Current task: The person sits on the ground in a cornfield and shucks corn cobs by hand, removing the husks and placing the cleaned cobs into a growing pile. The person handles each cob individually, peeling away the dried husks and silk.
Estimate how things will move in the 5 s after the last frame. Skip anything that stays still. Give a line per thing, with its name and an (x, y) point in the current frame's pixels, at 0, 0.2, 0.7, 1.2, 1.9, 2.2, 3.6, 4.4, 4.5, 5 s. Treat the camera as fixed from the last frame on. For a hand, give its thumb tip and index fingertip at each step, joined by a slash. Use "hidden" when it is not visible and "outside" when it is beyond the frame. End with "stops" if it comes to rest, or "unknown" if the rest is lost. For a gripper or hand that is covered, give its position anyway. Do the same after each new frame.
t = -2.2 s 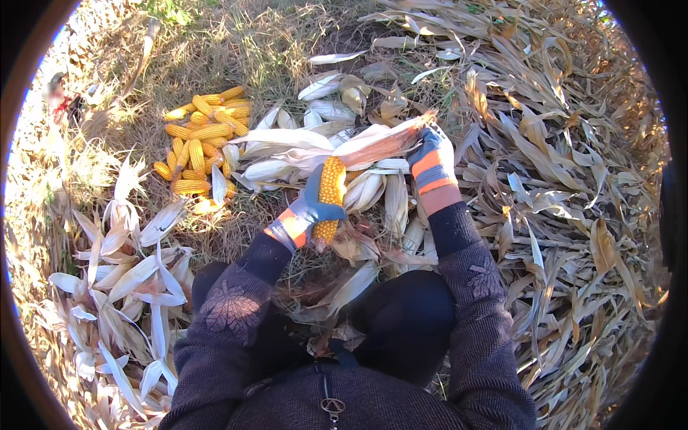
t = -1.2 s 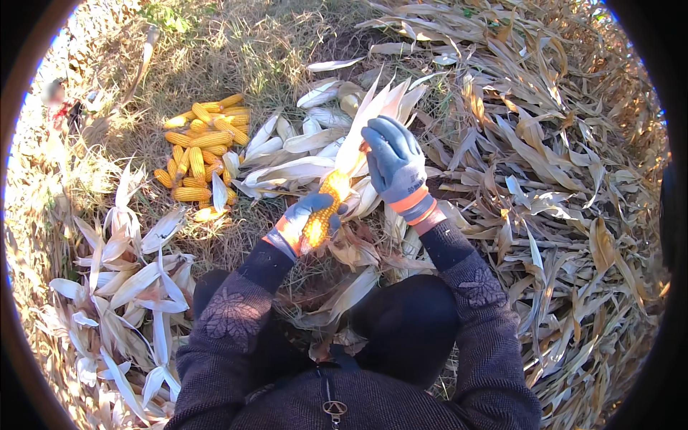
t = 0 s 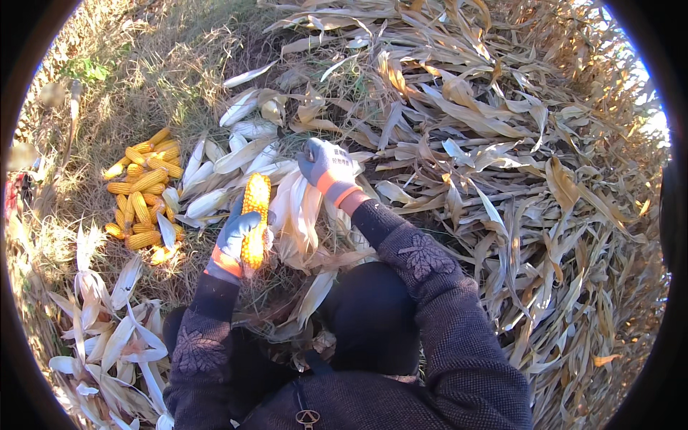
yellow corn cob: (255, 218) (227, 219) (223, 228) (204, 227) hidden hidden hidden hidden hidden hidden
pale dried corn husk: (298, 210) (338, 118) (442, 150) stops
yellow corn cob: (302, 198) (302, 198) (302, 198) (302, 198) (302, 198) (302, 195) (249, 230) (253, 228) (253, 229) (232, 219)
pale dried corn husk: (302, 198) (302, 198) (302, 198) (302, 198) (302, 198) (302, 195) (254, 239) (258, 239) (258, 241) (250, 239)
left hand: (254, 218)/(258, 197) (226, 207)/(236, 199) (214, 210)/(219, 210) (193, 207)/(200, 207) (151, 194)/(155, 190) (198, 211)/(200, 200) (241, 208)/(242, 205) (237, 205)/(239, 200) (236, 205)/(237, 198) (205, 201)/(209, 198)
right hand: (304, 155)/(314, 156) (401, 98)/(394, 99) (427, 154)/(427, 154) (372, 197)/(371, 193) (319, 205)/(316, 202) (294, 222)/(283, 220) (248, 210)/(250, 204) (255, 208)/(251, 201) (255, 210)/(249, 201) (265, 211)/(255, 199)

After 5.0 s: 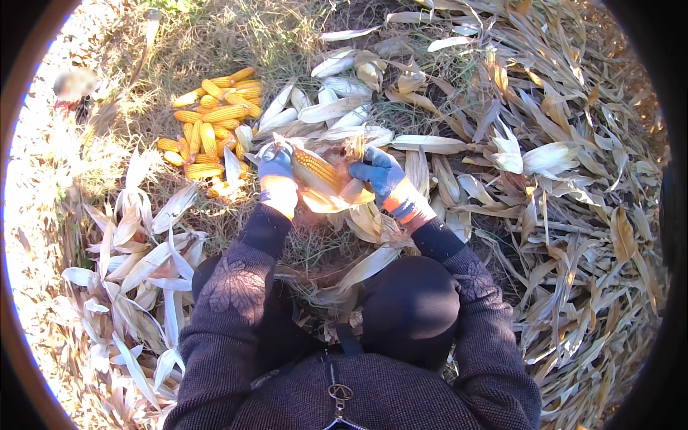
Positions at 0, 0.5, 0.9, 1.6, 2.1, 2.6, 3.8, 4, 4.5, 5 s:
yellow corn cob: (316, 169) (295, 155) (299, 155) (316, 140) (339, 140) (355, 146) (361, 185) (366, 189) (380, 166) (357, 165)
pale dried corn husk: (330, 193) (347, 162) (353, 158) (394, 149) (380, 142) (382, 139) (298, 160) (303, 159) (333, 111) (303, 111)
left hand: (287, 144)/(292, 142) (244, 138)/(251, 135) (253, 133)/(256, 130) (274, 129)/(278, 120) (296, 133)/(303, 126) (300, 133)/(318, 134) (240, 129)/(250, 123) (252, 124)/(264, 121) (279, 119)/(256, 117) (335, 132)/(356, 139)
right hand: (355, 169)/(347, 154) (421, 163)/(422, 154) (408, 154)/(413, 143) (343, 157)/(342, 134) (334, 160)/(346, 129) (338, 155)/(350, 129) (375, 208)/(368, 182) (375, 210)/(370, 187) (380, 179)/(378, 172) (357, 183)/(361, 175)

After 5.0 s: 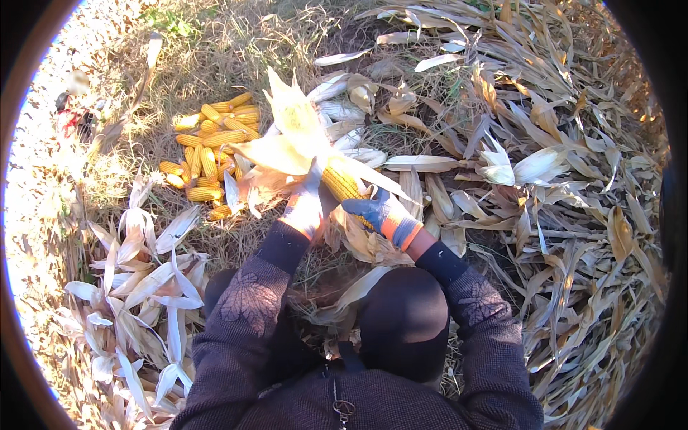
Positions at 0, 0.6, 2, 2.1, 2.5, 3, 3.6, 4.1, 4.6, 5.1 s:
yellow corn cob: (346, 187) (323, 198) (330, 204) (332, 207) (354, 216) hidden hidden hidden hidden hidden
pale dried corn husk: (292, 138) (263, 140) (257, 142) (249, 144) (176, 159) (149, 160) (309, 141) (525, 97) (559, 144) (559, 144)
left hand: (323, 157)/(344, 162) (305, 162)/(311, 155) (267, 151)/(283, 138) (263, 150)/(275, 139) (208, 157)/(197, 151) (154, 164)/(166, 155) (298, 182)/(287, 176) (328, 189)/(316, 161) (342, 202)/(337, 183) (332, 207)/(330, 192)
right hand: (346, 205)/(351, 197) (338, 223)/(333, 179) (324, 213)/(324, 200) (326, 214)/(324, 204) (347, 223)/(350, 218) (282, 156)/(282, 136) (294, 186)/(290, 178) (536, 115)/(521, 108) (428, 217)/(428, 218) (421, 238)/(430, 235)

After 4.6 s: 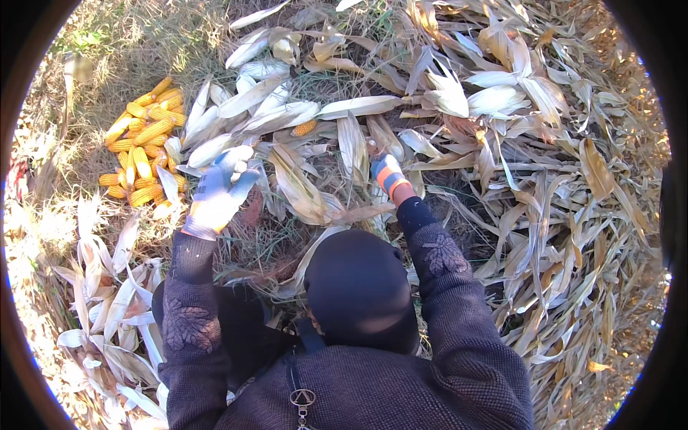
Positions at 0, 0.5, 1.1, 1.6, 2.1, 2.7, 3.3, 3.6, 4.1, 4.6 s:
yellow corn cob: (378, 202) (364, 172) (369, 170) (279, 174) (261, 194) (243, 199) (239, 200) (215, 189) (211, 182) (159, 180)
pale dried corn husk: (378, 202) (364, 172) (369, 170) (279, 174) (264, 201) (246, 207) (242, 208) (224, 203) (234, 204) (232, 184)
left hand: (253, 174)/(246, 155) (245, 183)/(240, 166) (273, 182)/(269, 165) (284, 167)/(275, 140) (268, 158)/(261, 129) (245, 144)/(239, 124) (234, 136)/(234, 113) (206, 131)/(219, 121) (187, 129)/(188, 120) (126, 152)/(137, 148)
right hand: (366, 161)/(366, 162) (363, 184)/(373, 179) (374, 199)/(367, 172) (304, 203)/(287, 164) (251, 133)/(247, 113) (227, 121)/(227, 102) (225, 129)/(222, 106) (227, 153)/(215, 124) (238, 132)/(224, 124) (275, 163)/(268, 147)

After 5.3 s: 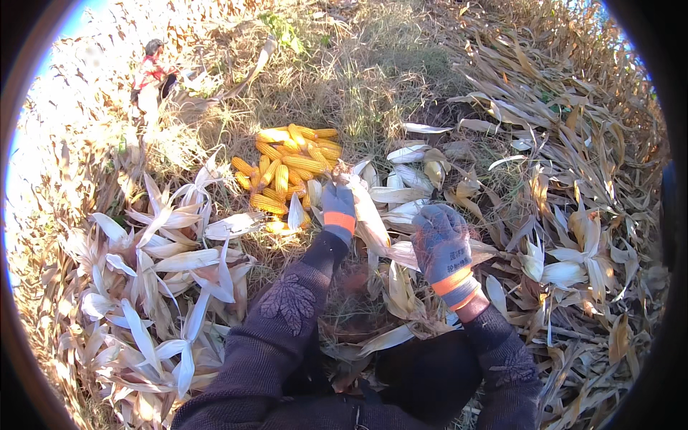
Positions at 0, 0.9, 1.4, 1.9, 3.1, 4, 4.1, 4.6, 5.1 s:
yellow corn cob: (363, 212) (384, 203) (411, 223) (428, 213) (457, 224) (449, 227) (449, 227) (453, 235) (450, 240)
pale dried corn husk: (392, 245) (454, 244) (446, 244) (404, 222) (413, 261) (414, 274) (413, 276) (424, 292) (420, 300)
left hand: (338, 180)/(341, 178) (361, 181)/(371, 175) (388, 195)/(395, 194) (388, 197)/(393, 198) (419, 260)/(415, 242) (430, 269)/(427, 251) (428, 270)/(425, 252) (422, 276)/(422, 259) (421, 281)/(418, 268)
right hand: (414, 238)/(415, 221) (395, 237)/(402, 218) (395, 234)/(402, 220) (418, 215)/(424, 206) (462, 212)/(470, 201) (458, 210)/(454, 205) (463, 208)/(456, 204) (476, 205)/(465, 210) (474, 206)/(461, 213)

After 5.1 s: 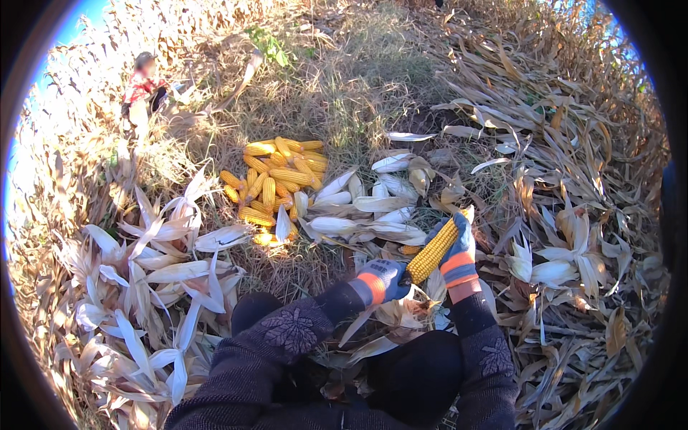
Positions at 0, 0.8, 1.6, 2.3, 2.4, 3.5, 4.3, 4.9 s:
yellow corn cob: (436, 247) (436, 249) (436, 241) (405, 258) (412, 246) (439, 251) (416, 285) (276, 122)
pale dried corn husk: (409, 306) (405, 309) (402, 310) (396, 317) (397, 317) (400, 305) (387, 303) (383, 304)
left hand: (409, 288)/(405, 275) (407, 296)/(397, 287) (408, 294)/(400, 282) (414, 285)/(413, 273) (411, 286)/(408, 275) (406, 286)/(405, 273) (376, 302)/(374, 288) (370, 300)/(372, 284)
right hand: (459, 213)/(447, 220) (450, 213)/(442, 223) (442, 213)/(439, 218) (381, 265)/(393, 241) (387, 254)/(399, 232) (465, 214)/(455, 223) (421, 258)/(415, 264) (315, 162)/(310, 159)

